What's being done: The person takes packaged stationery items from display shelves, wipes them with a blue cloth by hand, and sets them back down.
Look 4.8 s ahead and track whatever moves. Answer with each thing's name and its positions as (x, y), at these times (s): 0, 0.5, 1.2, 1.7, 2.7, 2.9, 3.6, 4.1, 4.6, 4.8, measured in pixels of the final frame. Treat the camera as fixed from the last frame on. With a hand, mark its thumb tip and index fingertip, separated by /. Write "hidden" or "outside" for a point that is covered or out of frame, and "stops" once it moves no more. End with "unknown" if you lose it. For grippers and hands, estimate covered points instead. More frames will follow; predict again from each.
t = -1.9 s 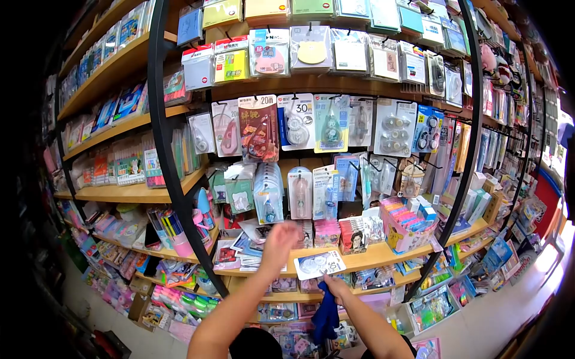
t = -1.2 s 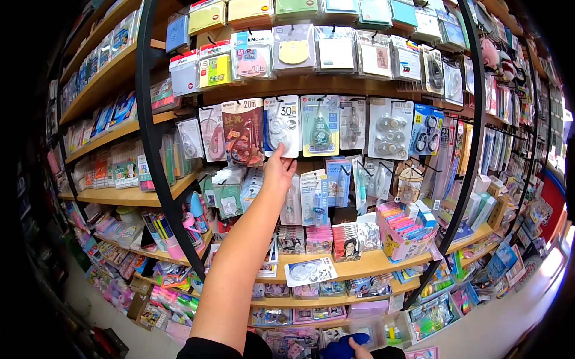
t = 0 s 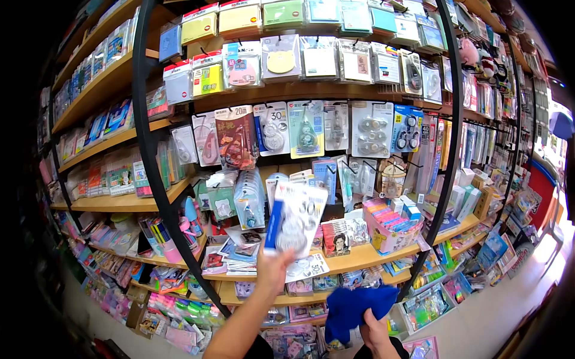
blue cloth: (356, 310) (304, 303) (324, 327) (320, 324) (329, 332) (333, 332) (316, 346) (347, 337) (342, 333) (342, 331)
white and blue 30m correction tape pack: (295, 220) (299, 328) (315, 313) (300, 323) (305, 326) (312, 325) (316, 288) (309, 258) (297, 258) (297, 258)
left hand: (291, 252)/(279, 233) (306, 336)/(303, 333) (312, 331)/(308, 318) (299, 328)/(302, 324) (293, 323)/(303, 323) (301, 326)/(294, 315) (314, 300)/(302, 278) (306, 261)/(303, 245) (280, 145)/(278, 148) (273, 137)/(278, 142)
right hand: (365, 309)/(363, 294) (313, 315)/(318, 298) (328, 312)/(326, 309) (301, 331)/(313, 324) (314, 335)/(320, 325) (318, 335)/(324, 323) (330, 329)/(316, 332) (362, 321)/(347, 324) (354, 317)/(340, 321) (355, 317)/(340, 322)

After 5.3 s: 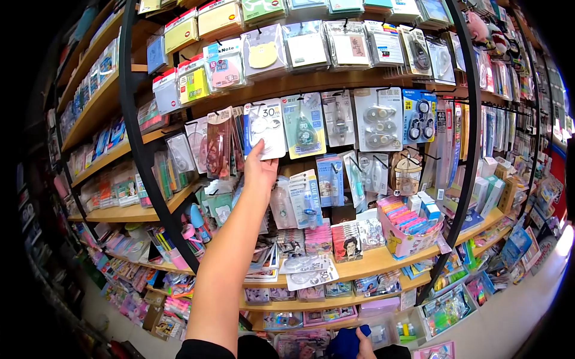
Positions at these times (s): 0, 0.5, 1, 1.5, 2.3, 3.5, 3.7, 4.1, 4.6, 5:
blue cloth: (346, 344) (346, 347) (351, 331) (320, 333) (325, 346) (332, 351) outside (317, 353) (346, 352) (350, 349)
white and blue 30m correction tape pack: (265, 130) (249, 126) (310, 307) (308, 352) (316, 330) (320, 344) (315, 340) (315, 328) (312, 267) (309, 264)
left hand: (261, 140)/(262, 138) (244, 146)/(247, 140) (305, 328)/(297, 316) outside/(304, 352) (308, 351)/(301, 338) (304, 347)/(310, 348) (298, 339)/(293, 340) (314, 342)/(303, 322) (305, 272)/(303, 253) (300, 263)/(304, 248)
right hand: (359, 328)/(343, 333) (357, 330)/(341, 333) (346, 333)/(342, 326) (319, 343)/(331, 329) (321, 337)/(319, 339) (330, 340)/(321, 336) (303, 357)/(307, 345) (301, 353)/(308, 337) (348, 344)/(350, 339) (347, 338)/(350, 334)

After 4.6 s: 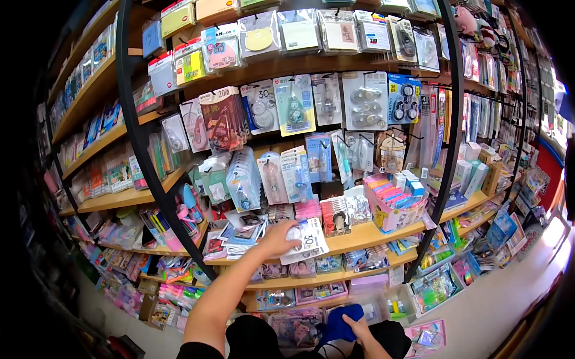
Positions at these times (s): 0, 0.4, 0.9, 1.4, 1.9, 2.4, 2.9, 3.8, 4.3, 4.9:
blue cloth: (341, 324) (344, 322) (341, 318) (339, 317) (338, 308) (337, 311) (337, 312) (341, 315) stops
white and blue 30m correction tape pack: (260, 108) (260, 108) (260, 108) (260, 107) (260, 108) (259, 111) (257, 113) (256, 113) (256, 112) (291, 203)
left hand: (298, 243)/(296, 225) (292, 236)/(295, 222) (299, 218)/(296, 214) (260, 120)/(262, 129) (257, 115)/(265, 119) (250, 116)/(257, 114) (247, 121)/(256, 119) (250, 129)/(257, 134) (256, 127)/(260, 127) (281, 239)/(275, 223)
right hand: (342, 316)/(344, 311) (341, 311)/(343, 307) (337, 310)/(339, 305) (335, 310)/(338, 304) (333, 308)/(334, 306) (332, 310)/(333, 306) (332, 311)/(333, 309) (336, 314)/(336, 313) (334, 317)/(332, 320) (347, 311)/(344, 310)

